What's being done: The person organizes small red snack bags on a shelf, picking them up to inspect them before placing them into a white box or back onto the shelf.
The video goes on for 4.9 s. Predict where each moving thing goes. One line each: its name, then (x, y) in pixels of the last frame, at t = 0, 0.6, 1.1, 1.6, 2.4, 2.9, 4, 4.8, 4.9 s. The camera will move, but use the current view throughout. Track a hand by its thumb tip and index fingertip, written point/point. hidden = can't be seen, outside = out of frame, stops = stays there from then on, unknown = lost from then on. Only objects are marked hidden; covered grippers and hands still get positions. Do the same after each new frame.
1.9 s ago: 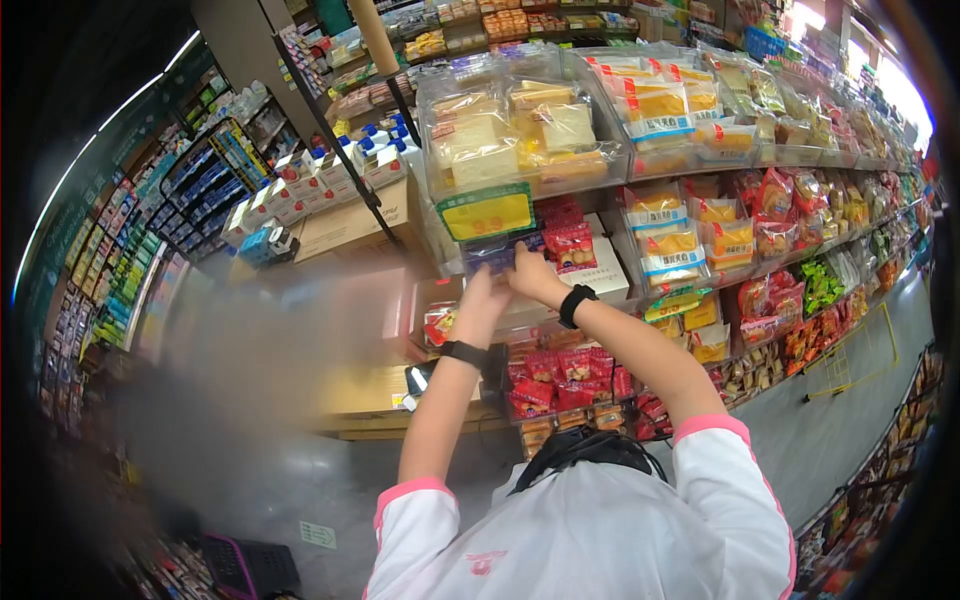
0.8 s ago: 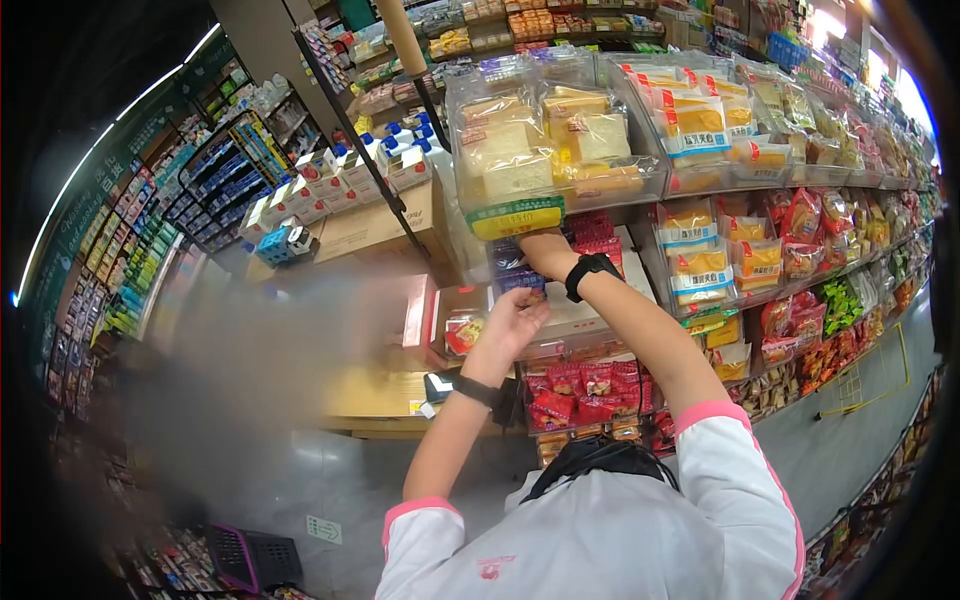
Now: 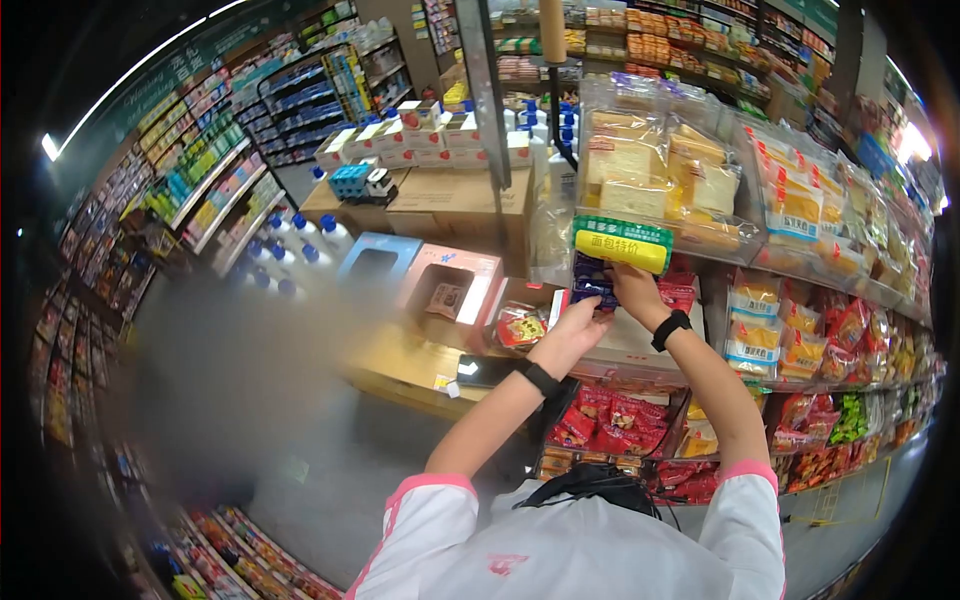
bunch of red snack bags: hidden hidden hidden (580, 427) (602, 431) (602, 434) (627, 467) (701, 483) (703, 490)
left hand: (598, 294)/(602, 293) (597, 292)/(605, 302) (573, 382)/(582, 386) (562, 429)/(574, 419) (585, 419)/(579, 417) (572, 415)/(569, 420) (583, 459)/(596, 449) (638, 483)/(645, 468) (641, 487)/(649, 479)
right hand: (610, 275)/(607, 259) (616, 311)/(608, 289) (626, 375)/(623, 367) (583, 456)/(579, 449) (615, 439)/(622, 423) (642, 455)/(637, 441) (661, 450)/(654, 436) (726, 482)/(720, 463) (726, 490)/(718, 470)

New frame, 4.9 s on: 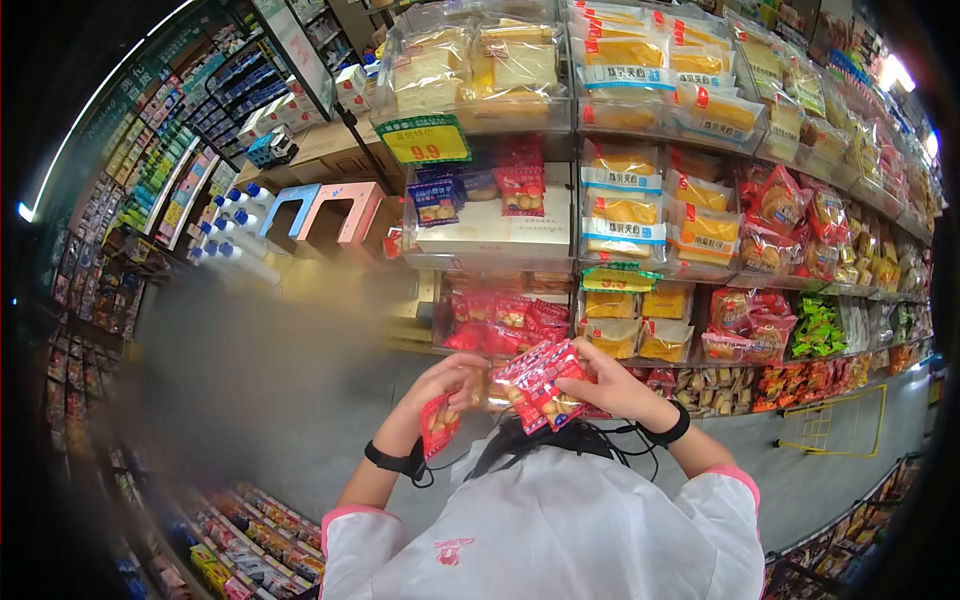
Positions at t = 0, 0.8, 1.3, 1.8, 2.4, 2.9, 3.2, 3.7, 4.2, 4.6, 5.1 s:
bunch of red snack bags: (542, 384) (596, 369) (635, 377) (571, 419) (555, 348) (525, 280) (510, 216) (515, 183) (515, 179) (512, 179) (514, 200)
left hand: (468, 374)/(482, 367) (560, 411)/(564, 396) (572, 403)/(588, 407) (520, 333)/(523, 337) (528, 371)/(535, 342) (502, 279)/(508, 263) (511, 240)/(511, 200) (510, 207)/(503, 190) (512, 205)/(502, 180) (507, 207)/(499, 189) (458, 265)/(469, 249)
right hand: (559, 385)/(553, 359) (660, 356)/(642, 339) (667, 367)/(658, 349) (609, 402)/(586, 396) (586, 331)/(572, 326) (547, 270)/(538, 264) (526, 205)/(541, 207) (501, 204)/(522, 184) (501, 195)/(527, 166) (497, 201)/(549, 179) (492, 259)/(498, 245)

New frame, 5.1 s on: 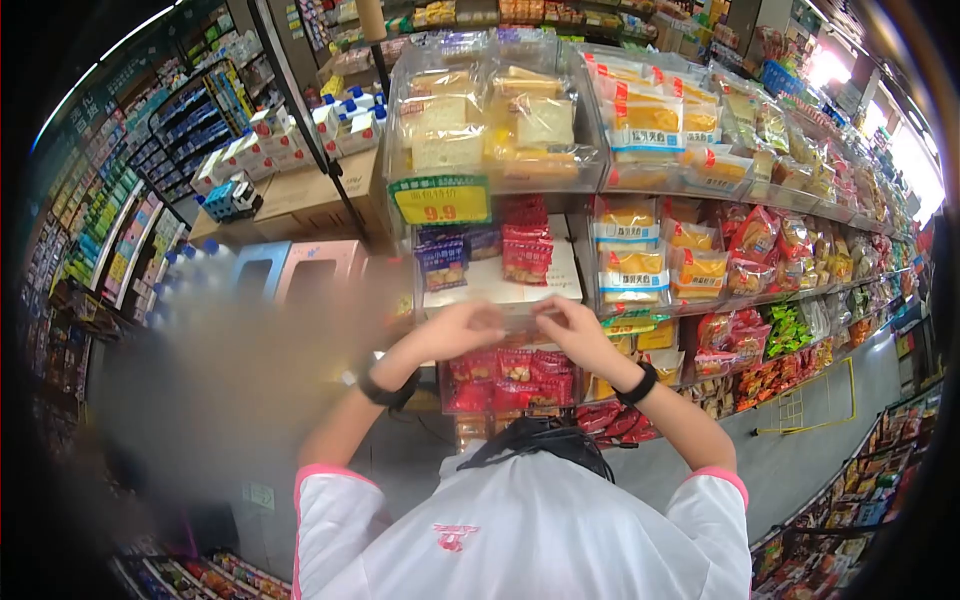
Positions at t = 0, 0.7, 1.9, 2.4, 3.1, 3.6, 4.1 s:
bunch of red snack bags: hidden (524, 380) (521, 399) (497, 424) (490, 412) (468, 413) (475, 407)
left hand: (499, 336)/(501, 316) (508, 401)/(506, 380) (469, 394)/(473, 394) (476, 419)/(481, 398) (464, 412)/(465, 391) (451, 411)/(459, 401) (470, 415)/(465, 391)
right hand: (537, 328)/(535, 311) (548, 395)/(554, 377) (559, 389)/(561, 383) (526, 423)/(528, 409) (508, 423)/(520, 411) (484, 419)/(506, 401) (482, 409)/(507, 391)

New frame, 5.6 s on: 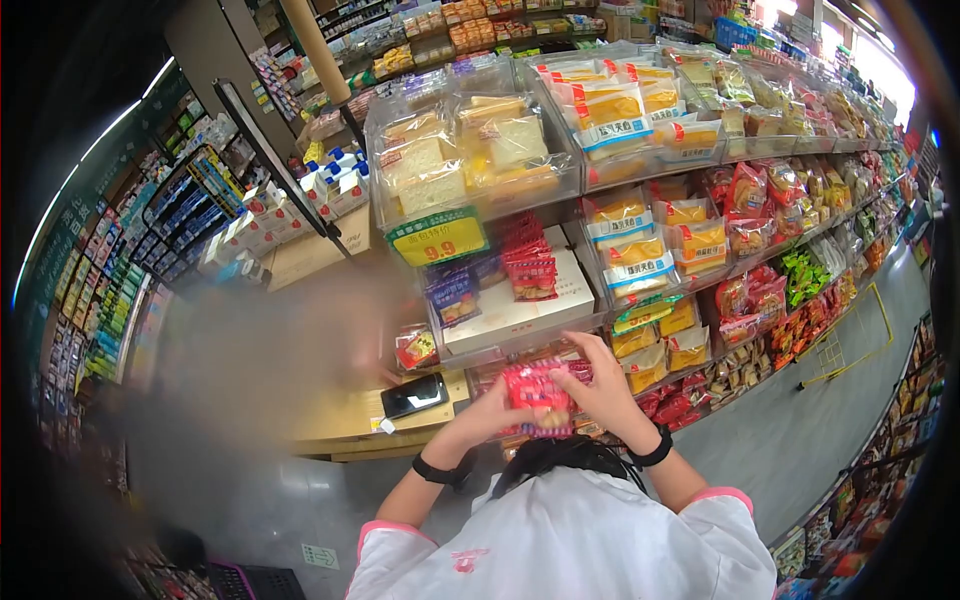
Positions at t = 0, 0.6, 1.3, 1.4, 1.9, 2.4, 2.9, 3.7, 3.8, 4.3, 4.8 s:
bunch of red snack bags: (540, 394) (531, 278) (536, 272) (535, 273) (534, 286) (534, 287) (545, 284) (536, 281) (534, 280) (530, 275) (531, 271)
left hand: (544, 411)/(541, 372) (536, 299)/(529, 275) (544, 293)/(525, 259) (545, 298)/(521, 260) (458, 299)/(434, 280) (460, 288)/(452, 287) (483, 270)/(478, 269) (464, 307)/(456, 296) (461, 303)/(455, 290) (516, 324)/(496, 299) (541, 296)/(534, 260)
right hand: (554, 379)/(565, 339) (540, 293)/(550, 261) (547, 293)/(551, 250) (548, 292)/(561, 250) (544, 304)/(557, 262) (546, 303)/(559, 279) (554, 299)/(570, 274) (548, 294)/(560, 271) (546, 290)/(559, 268) (534, 297)/(565, 244) (528, 297)/(544, 235)

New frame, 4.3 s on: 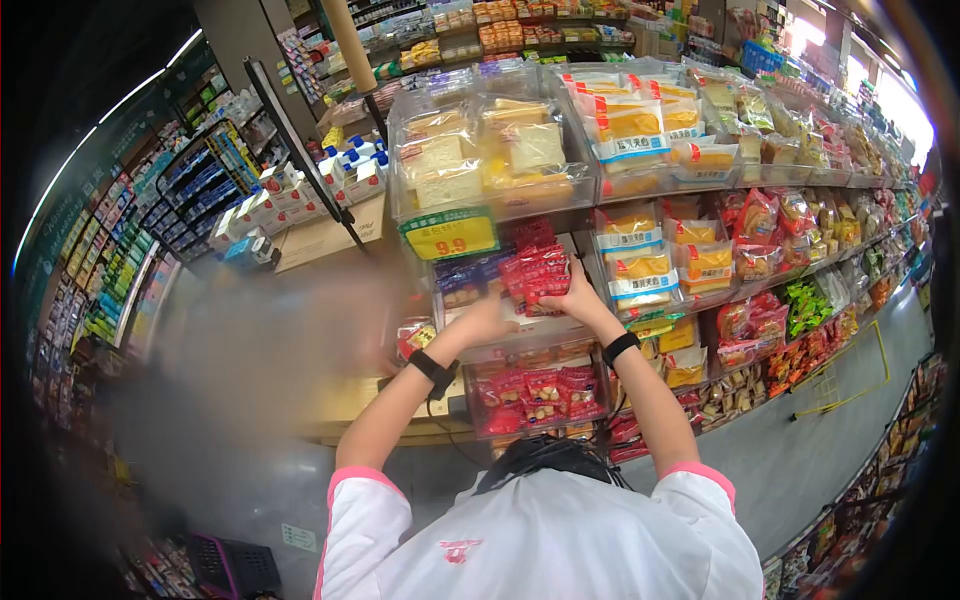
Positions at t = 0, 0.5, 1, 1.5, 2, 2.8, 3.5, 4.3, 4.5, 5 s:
bunch of red snack bags: (537, 279) (539, 276) (540, 286) (540, 286) (540, 287) (503, 299) (473, 309) (481, 299) (473, 298) (464, 301)
left hand: (519, 326)/(501, 299) (546, 301)/(542, 265) (497, 322)/(488, 303) (464, 305)/(463, 300) (481, 326)/(473, 317) (500, 323)/(479, 298) (459, 304)/(444, 305) (466, 318)/(461, 305) (462, 319)/(454, 297) (470, 331)/(431, 291)
right hand: (539, 301)/(574, 252) (533, 300)/(555, 241) (534, 312)/(563, 253) (541, 309)/(564, 265) (547, 315)/(569, 276) (512, 310)/(522, 281) (485, 333)/(489, 304) (481, 311)/(486, 299) (471, 310)/(475, 294) (464, 314)/(481, 293)

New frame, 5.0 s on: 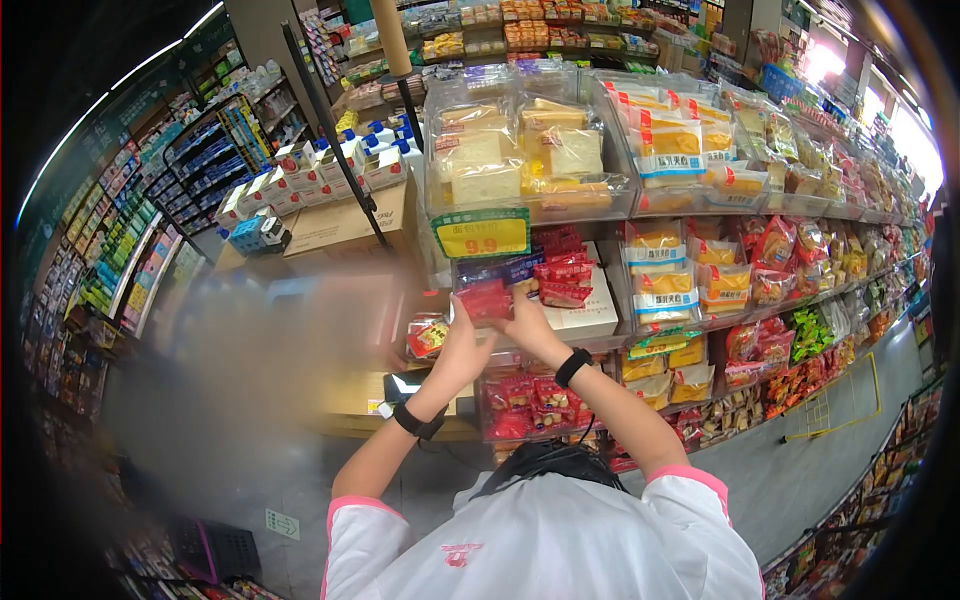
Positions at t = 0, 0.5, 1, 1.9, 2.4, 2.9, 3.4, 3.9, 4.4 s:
bunch of red snack bags: hidden hidden hidden hidden hidden hidden (551, 405) (564, 400) (605, 399)
left hand: (494, 335)/(456, 290) (487, 334)/(479, 304) (492, 354)/(485, 319) (574, 305)/(563, 277) (578, 291)/(556, 265) (556, 341)/(531, 308) (529, 401)/(535, 399) (545, 401)/(547, 402) (563, 413)/(566, 408)
right hand: (489, 317)/(507, 296) (488, 323)/(492, 300) (564, 305)/(595, 259) (562, 291)/(572, 266) (562, 289)/(569, 264) (591, 317)/(605, 286) (588, 403)/(589, 399) (582, 406)/(583, 400) (624, 398)/(625, 371)

